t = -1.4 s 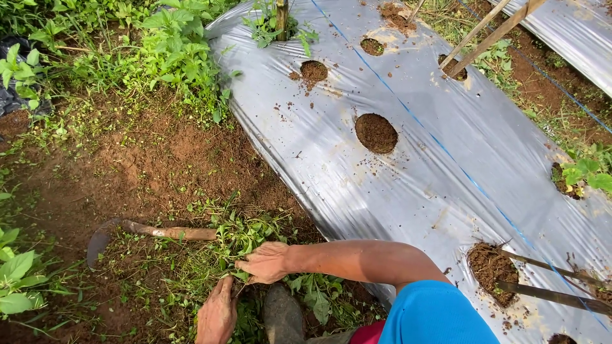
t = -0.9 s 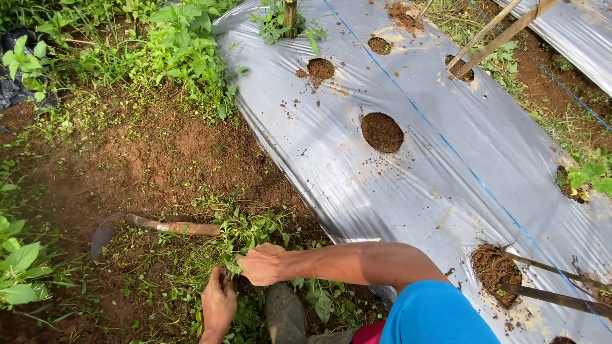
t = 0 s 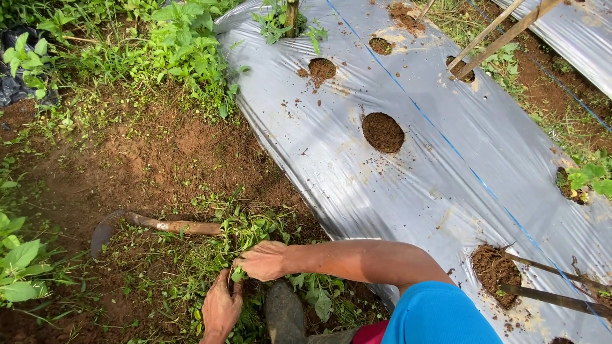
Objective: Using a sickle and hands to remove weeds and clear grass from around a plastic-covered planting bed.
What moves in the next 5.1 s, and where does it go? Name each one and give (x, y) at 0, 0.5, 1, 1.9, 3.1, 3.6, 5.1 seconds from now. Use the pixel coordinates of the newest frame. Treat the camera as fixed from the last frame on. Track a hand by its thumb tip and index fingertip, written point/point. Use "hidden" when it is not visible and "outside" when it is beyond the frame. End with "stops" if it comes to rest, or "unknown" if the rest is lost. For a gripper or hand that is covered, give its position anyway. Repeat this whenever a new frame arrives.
small bunch of weeds with soil-covered roots: (235, 274) (234, 279) (231, 275) (233, 269) (221, 273) (224, 271) (242, 279)
left hand: (239, 277)/(229, 271) (233, 296)/(228, 272) (231, 287)/(222, 270) (230, 279)/(223, 263) (224, 269)/(224, 267) (228, 270)/(226, 266) (238, 297)/(236, 270)
right hand: (250, 266)/(239, 263) (249, 270)/(253, 276) (256, 264)/(251, 269) (258, 259)/(235, 257) (250, 254)/(242, 241) (242, 275)/(233, 251) (257, 280)/(245, 268)

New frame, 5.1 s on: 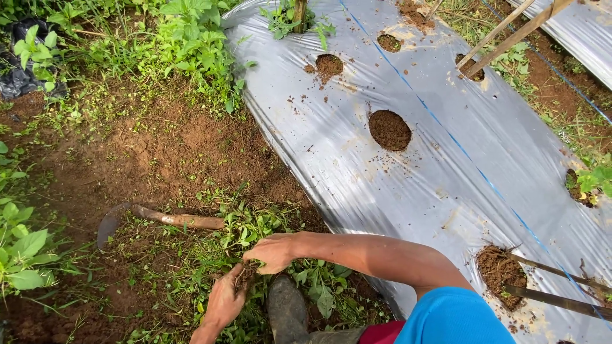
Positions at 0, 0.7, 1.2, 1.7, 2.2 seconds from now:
small bunch of weeds with soil-covered roots: (245, 273) (250, 269) (247, 261) (242, 254) (219, 256)
left hand: (241, 291)/(240, 264) (254, 281)/(245, 257) (253, 258)/(248, 252) (240, 251)/(246, 257) (218, 254)/(217, 257)
right hand: (260, 274)/(248, 262) (269, 264)/(260, 251) (265, 263)/(264, 260) (264, 252)/(244, 244) (229, 257)/(230, 237)

